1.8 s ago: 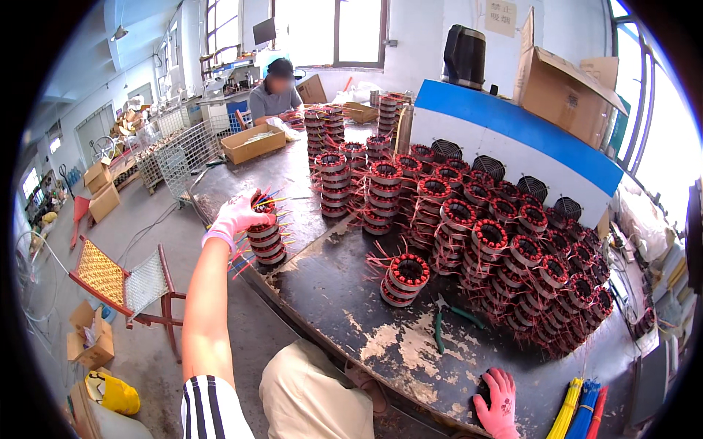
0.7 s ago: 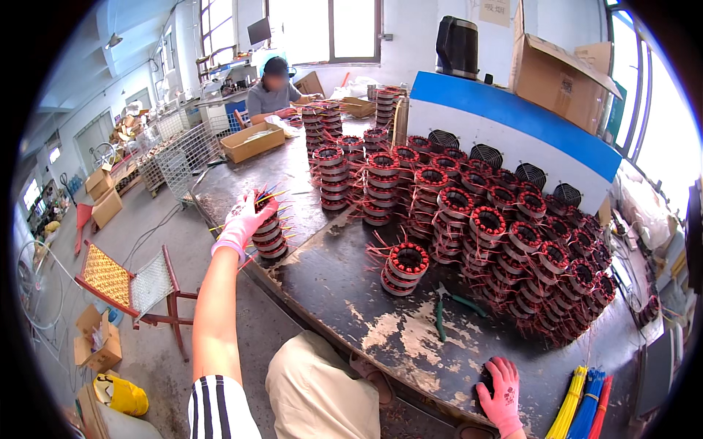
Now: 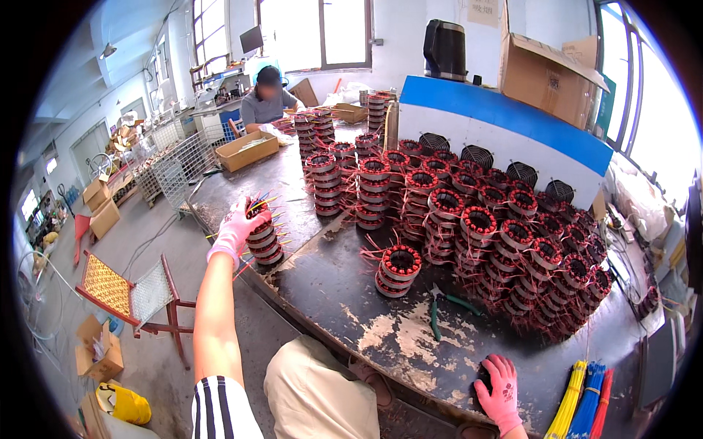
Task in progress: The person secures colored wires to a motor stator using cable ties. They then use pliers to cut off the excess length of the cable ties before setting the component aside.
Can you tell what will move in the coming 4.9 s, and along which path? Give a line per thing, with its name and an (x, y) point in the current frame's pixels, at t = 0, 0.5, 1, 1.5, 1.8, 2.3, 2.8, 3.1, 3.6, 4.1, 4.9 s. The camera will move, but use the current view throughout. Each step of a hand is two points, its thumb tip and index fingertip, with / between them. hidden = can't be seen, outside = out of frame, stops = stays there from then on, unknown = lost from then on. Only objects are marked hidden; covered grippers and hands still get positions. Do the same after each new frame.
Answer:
red-wound motor stator: (401, 262) (401, 262) (399, 260) (437, 276) (459, 379) (461, 392) (465, 397) (455, 397) (456, 398) (458, 402) (457, 387)
yellow wire: hidden hidden hidden hidden (551, 438) outside (463, 384) (455, 378) (457, 378) (457, 381) (452, 385)
left hand: (269, 217)/(247, 196) (263, 208)/(246, 194) (393, 283)/(389, 258) (430, 309)/(438, 291) (439, 399)/(459, 390) (443, 415)/(460, 401) (471, 395)/(490, 390) (480, 391)/(486, 384) (477, 384)/(488, 376) (481, 388)/(487, 381) (483, 401)/(487, 396)
right hand: (476, 386)/(486, 364) (477, 384)/(486, 364) (472, 385)/(483, 363) (501, 394)/(513, 387) outside outside (495, 414)/(503, 405) (467, 418)/(472, 416) (480, 392)/(476, 400) (486, 400)/(483, 397) (497, 403)/(499, 396)

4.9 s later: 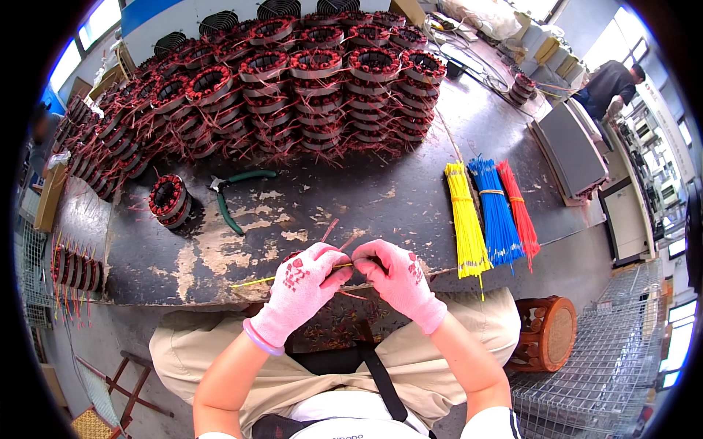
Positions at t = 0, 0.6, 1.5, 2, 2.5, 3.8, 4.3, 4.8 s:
yellow wire: (290, 275) (283, 275) (282, 278) (282, 275) (282, 276) (281, 276) stops
right hand: (361, 264)/(358, 254) (361, 276)/(357, 251) (362, 277)/(369, 260) (362, 278)/(362, 263) (357, 275)/(359, 263) (363, 282)/(362, 267) (382, 288)/(386, 273) (353, 284)/(351, 286)

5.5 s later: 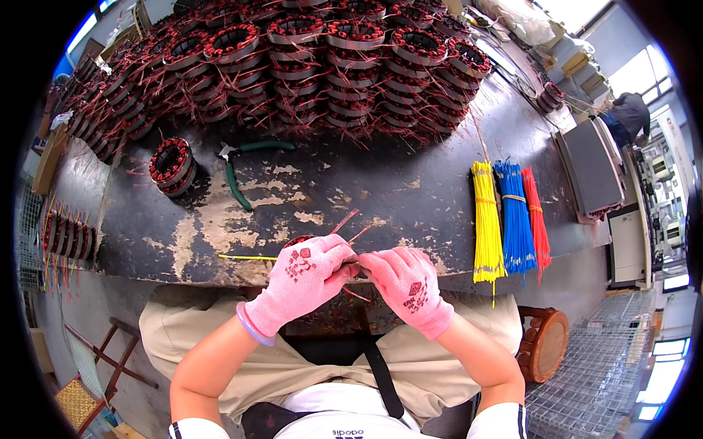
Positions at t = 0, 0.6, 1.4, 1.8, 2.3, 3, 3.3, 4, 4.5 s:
red-wound motor stator: (303, 248) (322, 272) (311, 270) (312, 266) (322, 273) (322, 277) (316, 269) (302, 248) (308, 245)
yellow wire: (280, 259) (281, 266) (292, 265) (297, 261) (342, 268) (271, 248) (275, 251) (279, 251) (284, 247)
blue wire: hidden hidden hidden (525, 249) (283, 269) (268, 266) (272, 264) (277, 263) (282, 260)
left hand: (352, 271)/(351, 262) (323, 254)/(338, 238) (319, 247)/(325, 231) (321, 246)/(328, 228) (308, 265)/(326, 246) (343, 258)/(346, 247) (347, 261)/(349, 251) (353, 268)/(355, 255) (355, 270)/(356, 259)
right hand: (369, 276)/(363, 258) (372, 276)/(350, 260) (512, 246)/(515, 271) (526, 284)/(516, 297) (379, 254)/(379, 243) (371, 265)/(371, 257) (369, 259)/(367, 246) (371, 253)/(368, 247) (371, 269)/(369, 247)

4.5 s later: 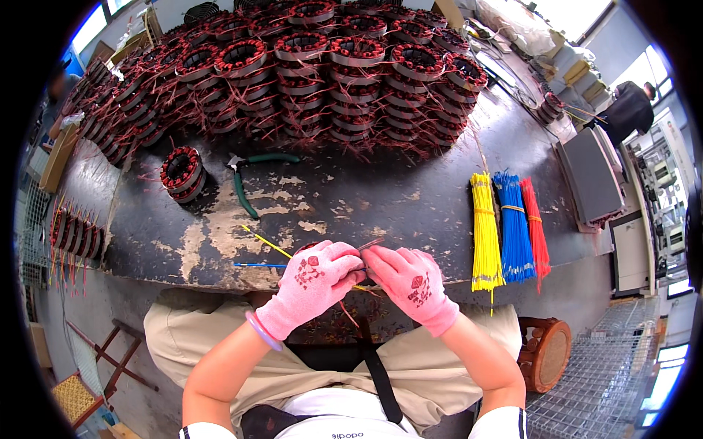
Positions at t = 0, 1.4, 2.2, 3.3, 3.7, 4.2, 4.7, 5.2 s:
red-wound motor stator: (311, 254) (313, 254) (316, 254) (308, 253) (307, 253) (305, 255) (319, 277) (316, 276)
yellow wire: (288, 255) (291, 253) (293, 253) (283, 253) (283, 253) (282, 254) (319, 275) (306, 265)
blue wire: (286, 267) (287, 264) (290, 264) (280, 264) (279, 264) (279, 263) (324, 272) (331, 266)
left hand: (356, 278)/(357, 268) (357, 282)/(359, 271) (355, 282)/(359, 273) (346, 281)/(349, 275) (349, 280)/(349, 273) (350, 281)/(349, 273) (316, 264)/(326, 247) (322, 257)/(331, 238)
right hand: (371, 277)/(369, 256) (378, 276)/(378, 267) (384, 282)/(379, 267) (366, 279)/(363, 282) (372, 286)/(372, 273) (371, 286)/(366, 270) (368, 283)/(349, 269) (381, 271)/(378, 247)

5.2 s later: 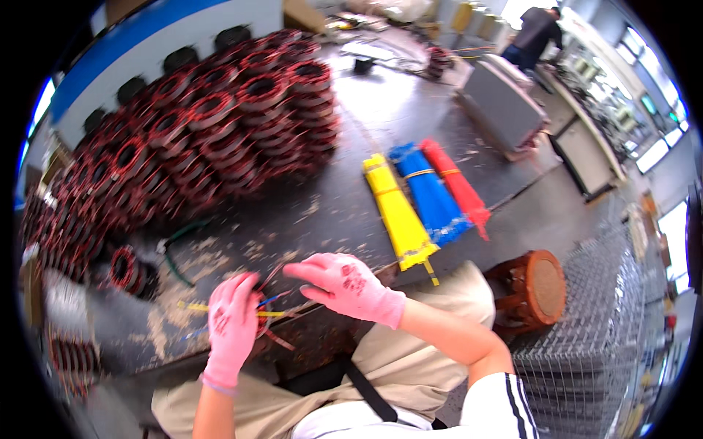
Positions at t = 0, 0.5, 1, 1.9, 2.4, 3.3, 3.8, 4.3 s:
red-wound motor stator: (255, 316) (251, 315) (246, 320) hidden hidden (240, 299) stops
yellow wire: (237, 311) (237, 312) (206, 317) (220, 305) (220, 307) (225, 304) stops
blue wire: (264, 303) (241, 310) (243, 318) (218, 318) (216, 317) (223, 314) stops
red wire: hidden (467, 210) (229, 346) (222, 322) (221, 320) (229, 317) stops
left hand: (253, 298)/(253, 279) (246, 298)/(249, 280) (306, 324)/(309, 319) (267, 299)/(265, 288) (274, 301)/(270, 293) (284, 304)/(281, 294) (283, 305)/(281, 299) (282, 305)/(281, 301)
right hand: (304, 291)/(290, 271) (485, 235)/(485, 247) (347, 353)/(351, 341) (293, 298)/(288, 289) (292, 289)/(284, 282) (301, 302)/(282, 280) (306, 303)/(291, 287) (305, 301)/(291, 279)

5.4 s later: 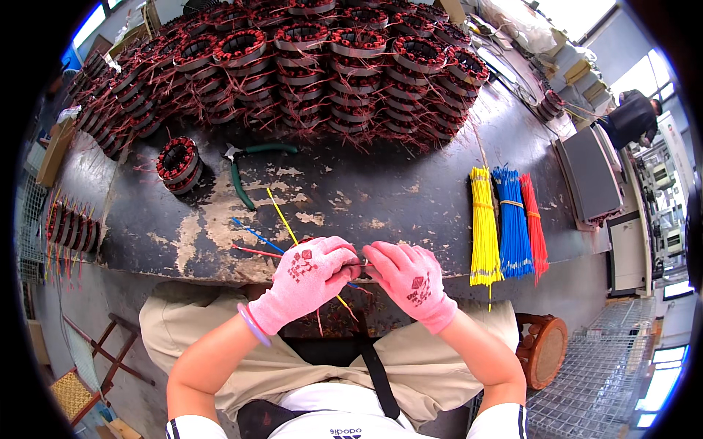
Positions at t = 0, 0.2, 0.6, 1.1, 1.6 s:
red-wound motor stator: (308, 248) (307, 247) (308, 247) (295, 245) (282, 244)
yellow wire: (298, 244) (298, 243) (299, 242) (270, 243) (270, 241)
blue wire: (282, 252) (282, 252) (283, 251) (254, 250) (255, 250)
red wire: (282, 257) (282, 256) (283, 255) (258, 255) (257, 255)
left hand: (350, 271)/(351, 267) (349, 273)/(350, 268) (351, 272)/(352, 266) (315, 264)/(320, 260) (319, 266)/(323, 263)
right hand: (368, 271)/(370, 252) (367, 273)/(360, 277) (364, 269)/(370, 270) (384, 290)/(390, 276) (341, 271)/(337, 276)

